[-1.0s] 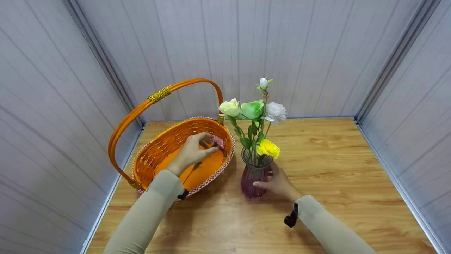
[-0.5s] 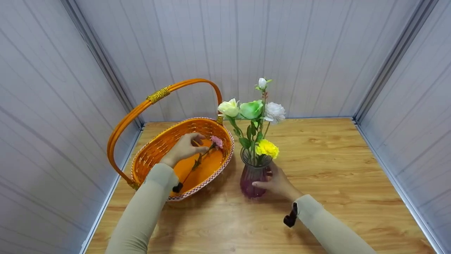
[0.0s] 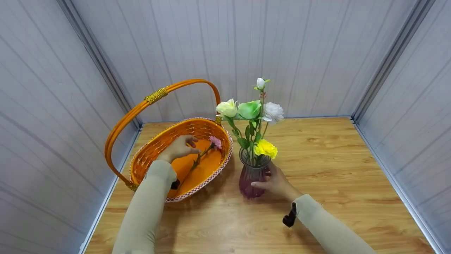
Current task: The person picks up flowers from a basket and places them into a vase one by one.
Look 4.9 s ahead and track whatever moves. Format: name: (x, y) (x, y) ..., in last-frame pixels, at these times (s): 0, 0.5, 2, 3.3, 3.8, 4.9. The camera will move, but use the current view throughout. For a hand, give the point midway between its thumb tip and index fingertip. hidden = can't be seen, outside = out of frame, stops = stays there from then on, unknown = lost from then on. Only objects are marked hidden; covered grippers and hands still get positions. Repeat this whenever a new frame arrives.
pink carnation with green stem: (202, 155) (202, 155) (203, 154) (204, 132) (205, 131) (209, 115)
left hand: (198, 145) (193, 154) (186, 171) (193, 152) (197, 151) (212, 144)

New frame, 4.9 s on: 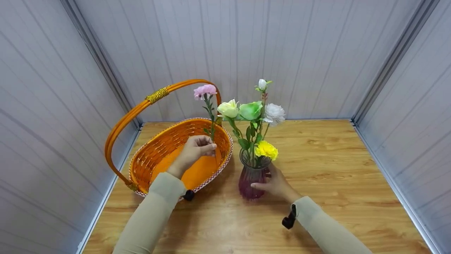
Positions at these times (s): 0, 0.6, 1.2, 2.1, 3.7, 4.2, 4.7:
pink carnation with green stem: (211, 115) (202, 107) (201, 106) (232, 125) (247, 157) (260, 170) (282, 183)
left hand: (213, 145) (219, 136) (225, 132) (244, 149) (256, 157) (258, 165) (253, 165)

